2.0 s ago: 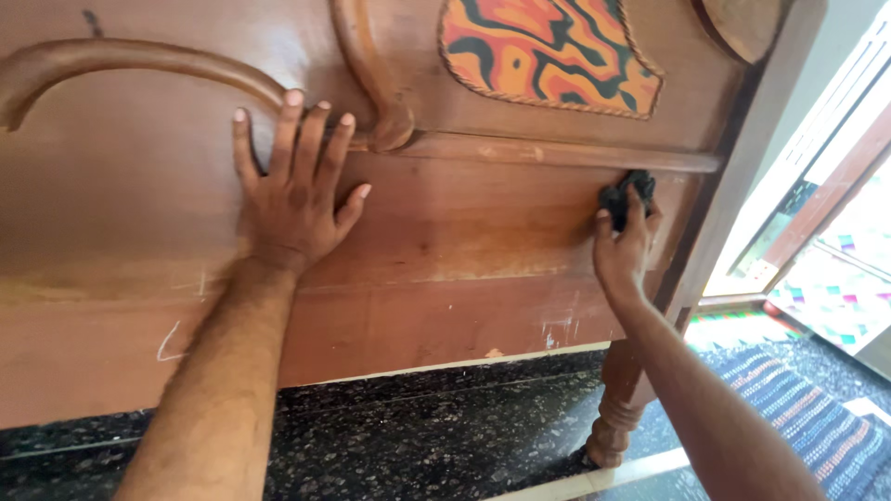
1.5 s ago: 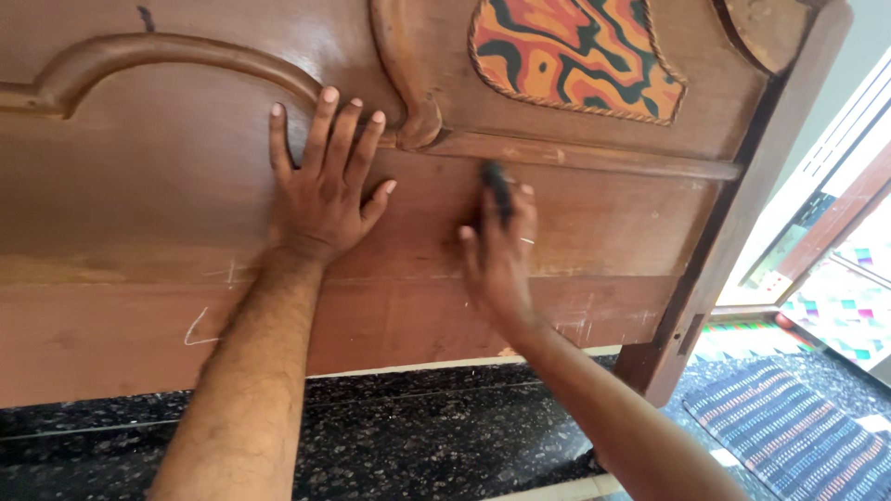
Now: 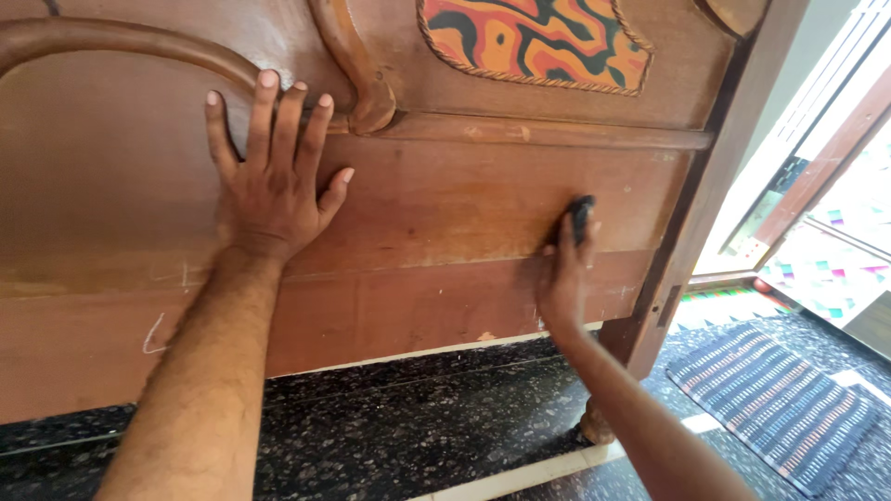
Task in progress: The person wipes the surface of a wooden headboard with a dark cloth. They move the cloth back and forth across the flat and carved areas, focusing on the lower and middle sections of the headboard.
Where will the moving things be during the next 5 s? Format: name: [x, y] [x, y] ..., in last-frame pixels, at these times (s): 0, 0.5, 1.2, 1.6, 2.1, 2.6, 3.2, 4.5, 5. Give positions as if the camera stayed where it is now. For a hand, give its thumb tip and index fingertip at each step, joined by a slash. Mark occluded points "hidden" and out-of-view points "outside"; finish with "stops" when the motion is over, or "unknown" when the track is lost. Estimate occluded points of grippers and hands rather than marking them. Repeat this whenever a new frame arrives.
dark cloth: [579, 218] [441, 236] [560, 210] [699, 151] [609, 137] [422, 60] [494, 109] [600, 114] [605, 115]
right hand: [553, 247]/[567, 214] [424, 275]/[408, 234] [574, 242]/[579, 203] [702, 154]/[735, 125] [616, 142]/[614, 111] [451, 81]/[425, 35] [523, 137]/[487, 105] [632, 136]/[600, 119] [634, 139]/[608, 117]

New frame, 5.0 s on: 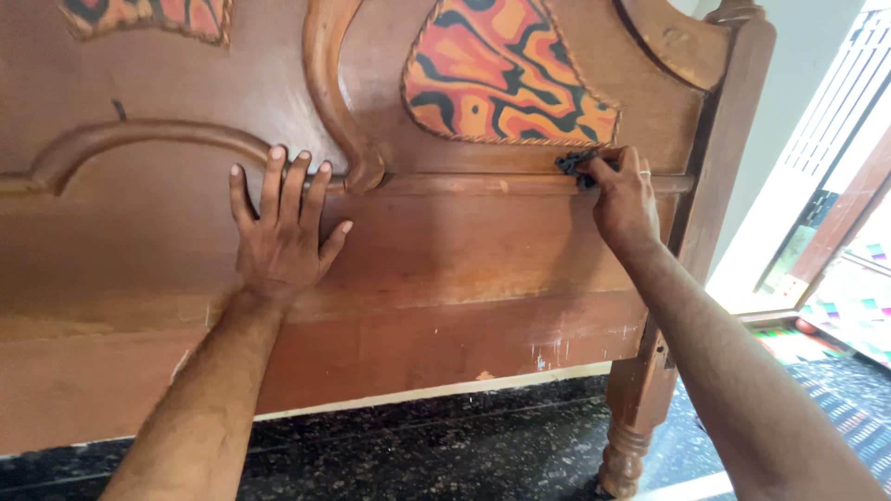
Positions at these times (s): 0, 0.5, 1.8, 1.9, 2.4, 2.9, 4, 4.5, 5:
dark cloth: [579, 167] [584, 166] [495, 11] [514, 24] [578, 110] [592, 94] [474, 125] [602, 135] outside
left hand: [353, 221]/[322, 165] [497, 214]/[496, 150] [488, 225]/[491, 163] [488, 224]/[492, 163] unknown
right hand: [608, 187]/[582, 169] [612, 189]/[584, 169] [521, 30]/[490, 1] [550, 45]/[507, 11] [616, 130]/[578, 101] [621, 82]/[595, 65] [508, 159]/[473, 122] [644, 157]/[600, 128] [567, 10]/outside

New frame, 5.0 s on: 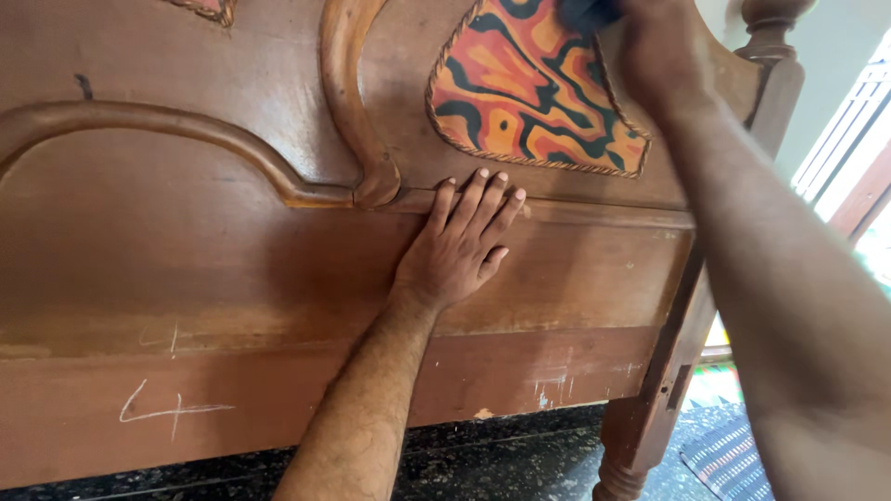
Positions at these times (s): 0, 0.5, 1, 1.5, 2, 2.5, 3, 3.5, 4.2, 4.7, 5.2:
dark cloth: [588, 13] [633, 96] [689, 156] [671, 181] [634, 187] [559, 200] [703, 210] [624, 240] [646, 271] [621, 297] [576, 296]
right hand: [607, 37]/outside [649, 136]/[637, 83] [704, 209]/[694, 151] [687, 231]/[676, 178] [654, 229]/[632, 187] [569, 239]/[551, 203] [699, 246]/[685, 215] [618, 271]/[617, 238] [650, 293]/[638, 276] [579, 320]/[605, 290] [594, 325]/[574, 309]

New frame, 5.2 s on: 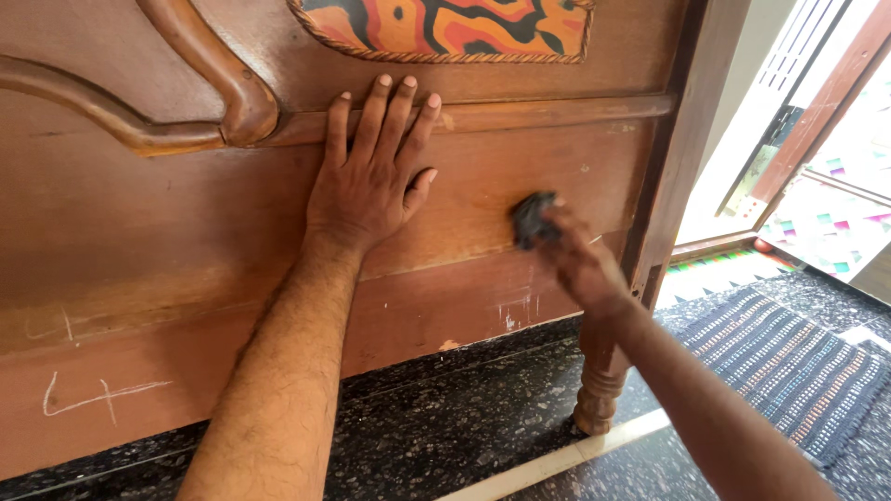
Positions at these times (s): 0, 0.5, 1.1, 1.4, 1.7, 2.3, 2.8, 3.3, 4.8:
dark cloth: [535, 220] [617, 149] [452, 228] [570, 214] [598, 198] [516, 208] [532, 169] [494, 178] [482, 192]
left hand: [432, 173]/[431, 96] [429, 175]/[429, 99] [430, 176]/[428, 99] [431, 174]/[429, 97] [429, 176]/[428, 100] [430, 176]/[428, 101] [426, 176]/[426, 100] [425, 177]/[425, 98] [116, 349]/outside
right hand: [556, 248]/[533, 234] [603, 169]/[627, 133] [468, 258]/[461, 246] [569, 229]/[573, 207] [562, 207]/[592, 181] [528, 229]/[528, 207] [487, 201]/[519, 161] [425, 242]/[477, 173] [412, 265]/[461, 187]

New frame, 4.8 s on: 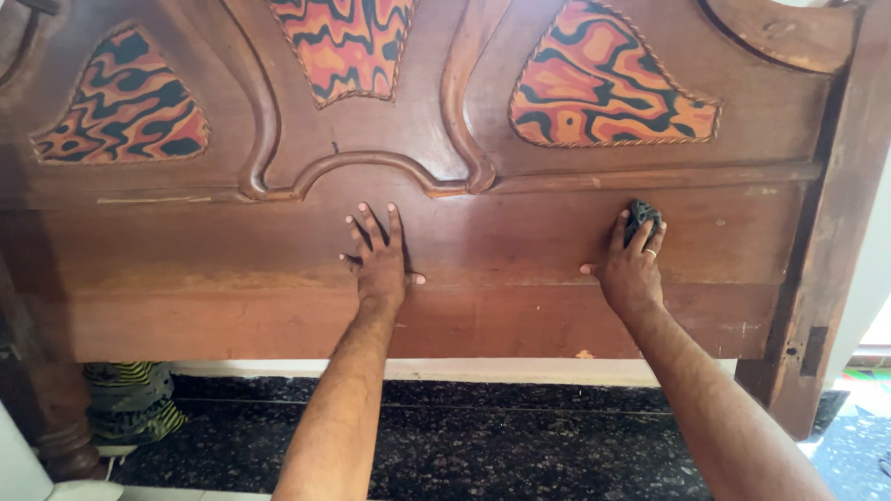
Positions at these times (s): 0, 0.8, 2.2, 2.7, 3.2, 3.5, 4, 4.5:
dark cloth: [642, 221] [519, 260] [611, 223] [488, 204] [466, 114] [460, 131] [461, 133] [422, 56]
left hand: [425, 283]/[391, 204] [425, 285]/[390, 209] [426, 288]/[391, 214] [423, 289]/[391, 215] [422, 286]/[387, 214] [415, 281]/[384, 209] [470, 159]/[455, 109] [408, 59]/[403, 41]
right hand: [583, 271]/[624, 217] [530, 299]/[517, 277] [613, 246]/[606, 218] [520, 225]/[503, 211] [474, 143]/[452, 117] [471, 161]/[457, 133] [462, 165]/[458, 105] [449, 155]/[462, 89]

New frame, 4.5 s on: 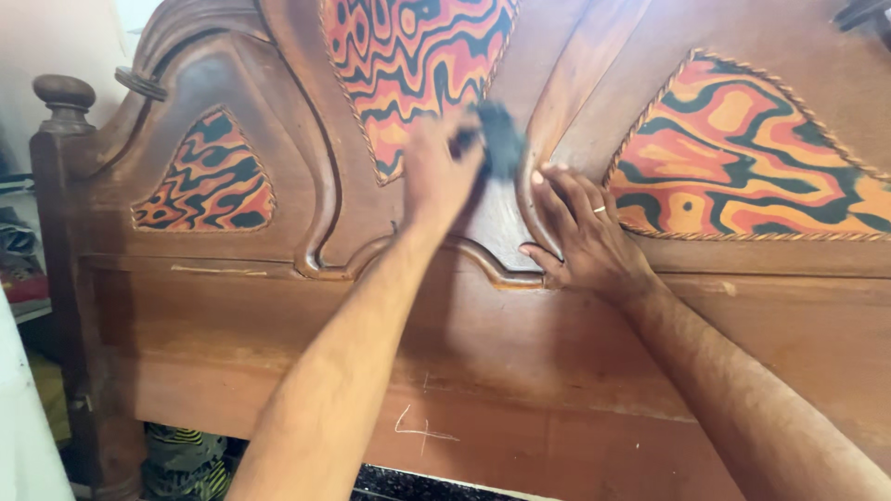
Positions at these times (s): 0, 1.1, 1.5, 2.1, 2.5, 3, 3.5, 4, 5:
dark cloth: [497, 139] [503, 207] [518, 257] [443, 258] [449, 298] [436, 279] [445, 326] [436, 315] [404, 363]
left hand: [481, 143]/[477, 124] [491, 239]/[501, 206] [508, 282]/[519, 267] [433, 279]/[439, 252] [437, 304]/[439, 290] [452, 294]/[437, 269] [439, 341]/[442, 332] [444, 337]/[434, 309] [417, 388]/[408, 359]
right hand: [525, 250]/[542, 175] [548, 236]/[536, 187] [552, 238]/[537, 190] [552, 240]/[535, 196] [552, 238]/[536, 194] [552, 239]/[536, 196] [520, 282]/[503, 238] [514, 278]/[502, 239] [514, 275]/[503, 247]

